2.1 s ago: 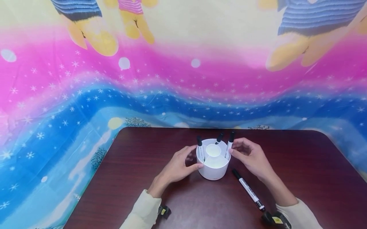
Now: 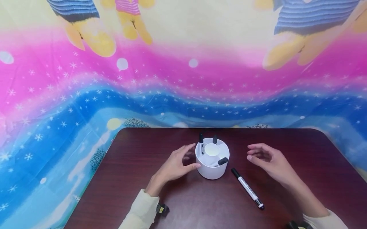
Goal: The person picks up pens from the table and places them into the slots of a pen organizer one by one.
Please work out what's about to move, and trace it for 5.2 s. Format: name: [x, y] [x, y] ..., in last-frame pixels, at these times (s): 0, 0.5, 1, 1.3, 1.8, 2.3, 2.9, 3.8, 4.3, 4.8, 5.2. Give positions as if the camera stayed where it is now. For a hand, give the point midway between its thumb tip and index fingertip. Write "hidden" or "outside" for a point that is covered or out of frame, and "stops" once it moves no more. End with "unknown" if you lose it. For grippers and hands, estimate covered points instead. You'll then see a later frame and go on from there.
white marker with black cap: [248, 189] [248, 189] [248, 189] [248, 189] [248, 189] [247, 188] [248, 188] [249, 173] [242, 160] [238, 148] [233, 143]
right hand: [250, 153] [250, 164] [252, 173] [251, 176] [247, 183] [246, 185] [246, 186] [249, 173] [243, 159] [240, 148] [236, 143]

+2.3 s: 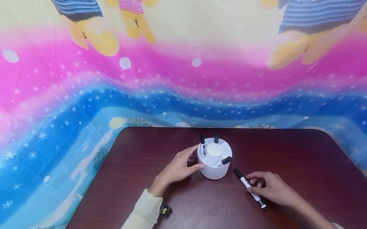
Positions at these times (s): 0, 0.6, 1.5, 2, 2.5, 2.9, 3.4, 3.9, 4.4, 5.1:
white marker with black cap: [250, 189] [250, 189] [252, 173] [245, 161] [241, 148] [236, 143] [232, 138] [229, 135] [230, 136] [233, 140]
right hand: [248, 185] [248, 186] [252, 174] [246, 159] [243, 148] [238, 144] [233, 139] [231, 136] [232, 136] [235, 143]

